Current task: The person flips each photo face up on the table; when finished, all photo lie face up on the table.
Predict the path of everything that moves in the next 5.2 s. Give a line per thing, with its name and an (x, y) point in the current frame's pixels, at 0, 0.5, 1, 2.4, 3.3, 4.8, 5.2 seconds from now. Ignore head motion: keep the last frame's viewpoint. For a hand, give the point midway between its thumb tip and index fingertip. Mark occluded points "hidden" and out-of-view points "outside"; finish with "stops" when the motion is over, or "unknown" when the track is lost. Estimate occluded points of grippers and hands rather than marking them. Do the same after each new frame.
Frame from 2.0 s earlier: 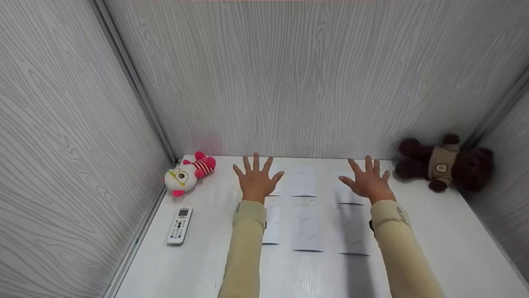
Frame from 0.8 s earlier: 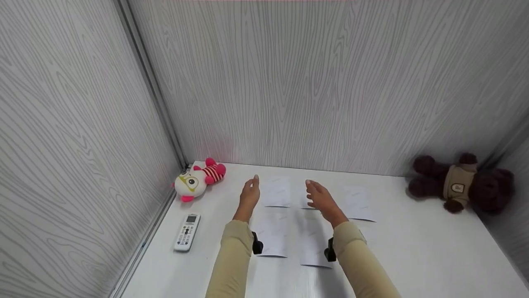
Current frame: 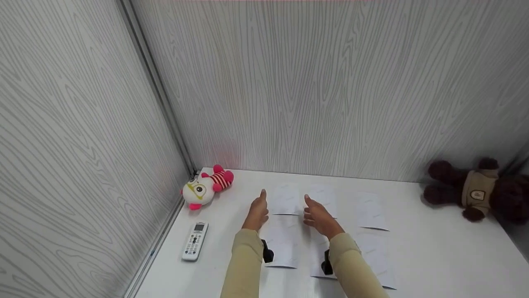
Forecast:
family group photo: (285, 199) (285, 199) (287, 198) (291, 197) (297, 194) (301, 199) (302, 196)
left hand: (259, 191) (266, 193) (270, 194) (277, 191) (287, 188) (294, 196) (291, 200)
right hand: (304, 195) (303, 195) (303, 196) (308, 193) (302, 190) (307, 183) (310, 182)

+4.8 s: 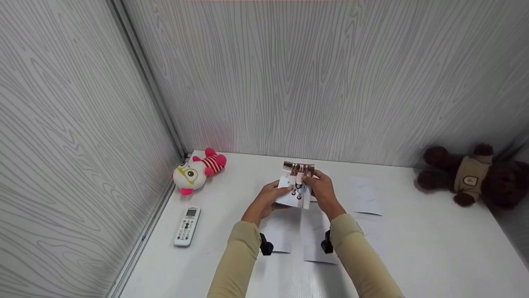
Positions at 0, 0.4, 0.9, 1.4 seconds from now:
left hand: (289, 181) (286, 186) (276, 179) (274, 174)

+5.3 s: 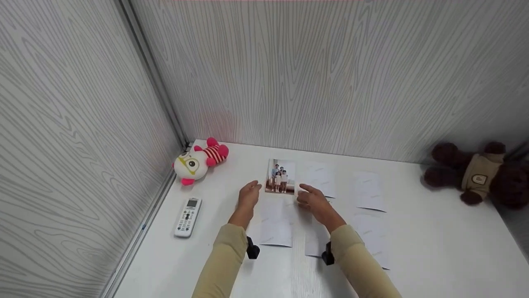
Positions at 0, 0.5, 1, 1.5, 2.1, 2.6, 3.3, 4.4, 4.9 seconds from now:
dark portrait photo of a man: (277, 226) (277, 226) (277, 226) (277, 226) (278, 224) (277, 223) (277, 218) (282, 206) (281, 201)
left hand: (255, 179) (244, 196) (247, 206) (254, 208) (256, 209) (260, 210) (262, 211) (266, 199) (266, 195)
right hand: (295, 185) (301, 195) (298, 205) (293, 207) (293, 207) (291, 207) (289, 207) (293, 193) (294, 193)

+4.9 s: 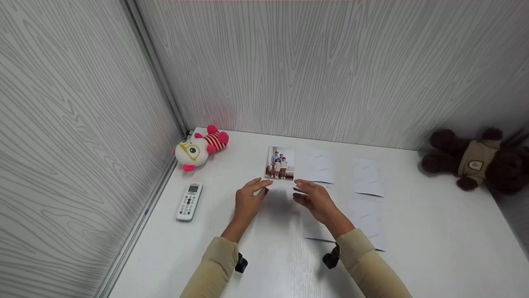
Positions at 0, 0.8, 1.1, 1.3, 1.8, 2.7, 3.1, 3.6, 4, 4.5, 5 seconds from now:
dark portrait photo of a man: (280, 185) (284, 183) (286, 186) (287, 188) (286, 188) (287, 194) (289, 183) (292, 192) (292, 195) (295, 186) (297, 192)
left hand: (266, 180) (269, 178) (270, 179) (271, 180) (273, 185) (273, 189) (269, 185) (269, 183) (271, 181) (277, 181) (279, 183)
right hand: (293, 178) (296, 176) (295, 178) (295, 180) (296, 179) (304, 178) stops

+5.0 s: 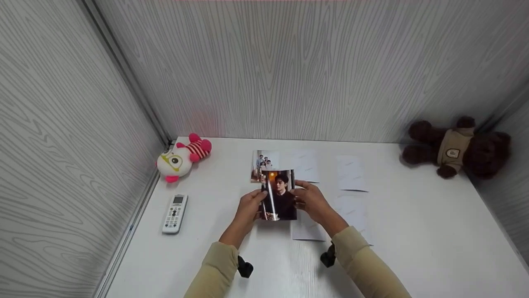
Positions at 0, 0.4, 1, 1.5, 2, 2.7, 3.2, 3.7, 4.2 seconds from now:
dark portrait photo of a man: (279, 195) (276, 200) (262, 220) (274, 216) stops
left hand: (264, 187) (260, 190) (248, 207) (248, 189) (278, 164) (286, 164) (287, 165) (291, 168) (295, 173)
right hand: (287, 182) (284, 189) (280, 201) (300, 183) (320, 165) (323, 166) (322, 167) (321, 170) (320, 177)

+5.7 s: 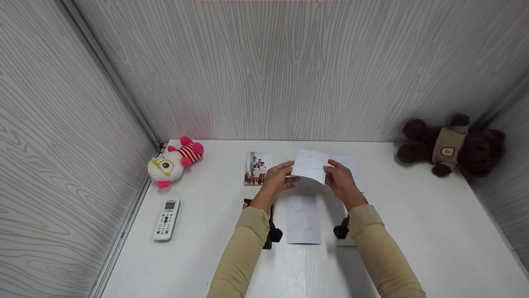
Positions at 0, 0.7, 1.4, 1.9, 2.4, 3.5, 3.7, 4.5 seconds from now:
family group photo: (309, 166) (308, 168) (307, 172) (308, 169) (306, 169) (295, 170) stops
left hand: (289, 161) (295, 164) (291, 161) (294, 165) (291, 166) (282, 172) (284, 174) (282, 182)
right hand: (322, 159) (317, 162) (317, 162) (318, 161) (315, 171) (314, 173) (313, 173) (316, 182)

